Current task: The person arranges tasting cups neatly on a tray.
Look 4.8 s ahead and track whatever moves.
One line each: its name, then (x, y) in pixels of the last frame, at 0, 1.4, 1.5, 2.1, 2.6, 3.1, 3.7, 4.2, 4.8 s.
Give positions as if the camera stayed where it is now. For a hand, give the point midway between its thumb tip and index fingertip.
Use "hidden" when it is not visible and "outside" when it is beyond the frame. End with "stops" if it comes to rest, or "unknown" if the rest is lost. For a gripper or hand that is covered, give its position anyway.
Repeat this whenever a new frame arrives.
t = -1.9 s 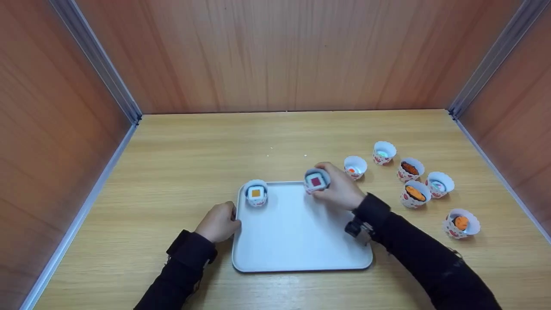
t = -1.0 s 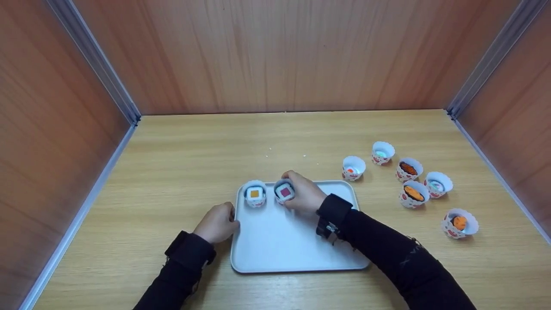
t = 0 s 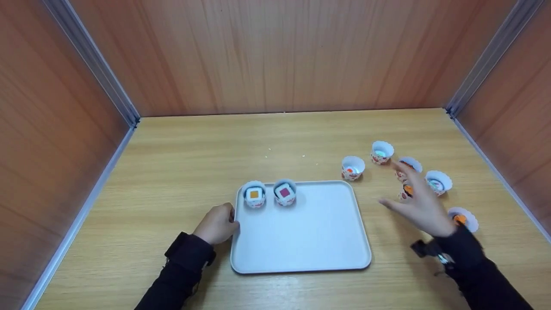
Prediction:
paper cup with orange salmon sushi: (461, 220) (455, 218) (452, 215) (384, 190) (332, 188) (319, 191) stops
right hand: (382, 180) (453, 215) (449, 212) (379, 188) (326, 185) (313, 191) (341, 188) (398, 191) (407, 190)

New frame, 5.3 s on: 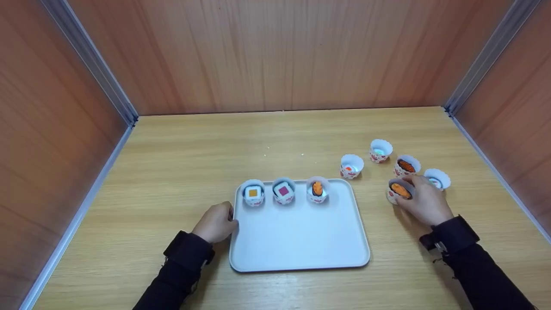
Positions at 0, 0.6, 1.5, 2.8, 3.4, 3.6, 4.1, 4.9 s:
paper cup with orange roe sushi: (399, 191) (378, 189) (346, 187) (339, 189) stops
paper cup with round pink-centered sushi roll: (437, 180) (437, 180) (437, 180) (437, 180) (437, 180) (432, 180) (426, 180) (352, 186)
right hand: (395, 187) (374, 187) (341, 183) (376, 172) (427, 170) (426, 175) (420, 176) (342, 183)

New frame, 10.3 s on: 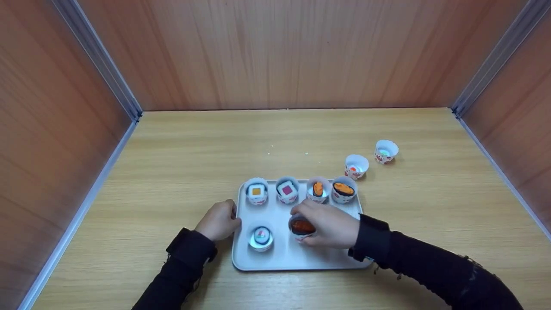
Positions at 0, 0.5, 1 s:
paper cup with dark red roe sushi: (302, 227) (292, 231) (293, 231)
right hand: (291, 227) (282, 233) (293, 221)

